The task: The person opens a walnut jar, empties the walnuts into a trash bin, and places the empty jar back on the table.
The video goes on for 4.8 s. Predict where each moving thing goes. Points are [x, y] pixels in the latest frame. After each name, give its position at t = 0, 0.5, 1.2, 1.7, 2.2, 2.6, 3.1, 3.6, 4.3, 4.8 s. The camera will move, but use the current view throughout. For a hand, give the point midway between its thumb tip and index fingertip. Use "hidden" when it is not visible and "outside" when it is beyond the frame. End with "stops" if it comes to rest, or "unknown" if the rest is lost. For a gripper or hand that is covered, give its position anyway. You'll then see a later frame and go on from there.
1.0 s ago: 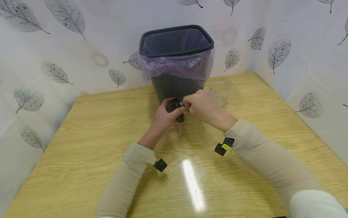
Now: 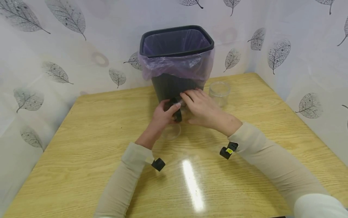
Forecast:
clear plastic jar: [190, 108] [192, 108] [193, 107] [193, 107] [192, 108] [193, 107] [195, 106] [197, 105] [205, 101] [210, 96]
black round jar lid: [176, 110] [180, 108] [181, 107] [181, 109] [177, 107] [171, 109] [155, 115] [152, 120] [152, 123] [149, 125]
brown walnuts: hidden hidden hidden hidden [191, 113] [193, 112] [195, 111] [198, 109] [206, 105] [211, 100]
left hand: [175, 101] [181, 106] [182, 106] [183, 107] [179, 105] [173, 105] [159, 113] [155, 117] [155, 122] [148, 107]
right hand: [184, 108] [187, 108] [189, 108] [189, 108] [191, 108] [194, 107] [196, 107] [198, 106] [206, 102] [211, 96]

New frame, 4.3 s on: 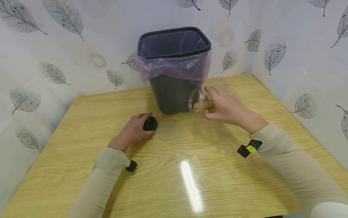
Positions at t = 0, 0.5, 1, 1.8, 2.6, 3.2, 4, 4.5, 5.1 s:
clear plastic jar: [203, 101] [207, 96] [213, 90] [224, 65] [224, 34] [211, 25] [206, 25] [204, 26] [201, 28]
brown walnuts: [203, 106] [209, 101] [215, 93] [225, 72] [226, 42] [211, 31] [206, 32] [205, 31] [199, 39]
left hand: [153, 122] [146, 108] [134, 72] [152, 41] stops
right hand: [204, 102] [208, 96] [215, 88] [225, 68] [228, 37] [214, 23] [209, 24] [209, 24] [205, 25]

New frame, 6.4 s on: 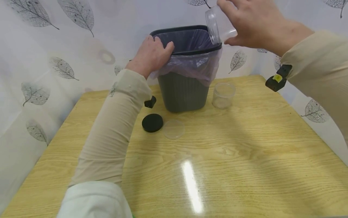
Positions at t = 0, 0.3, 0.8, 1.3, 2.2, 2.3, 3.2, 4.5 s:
clear plastic jar: [222, 24] [225, 24] [234, 24] [246, 36] [254, 68] [254, 70] [251, 94] [248, 100]
right hand: [223, 19] [227, 19] [237, 22] [248, 35] [255, 64] [256, 66] [252, 89] [252, 95]

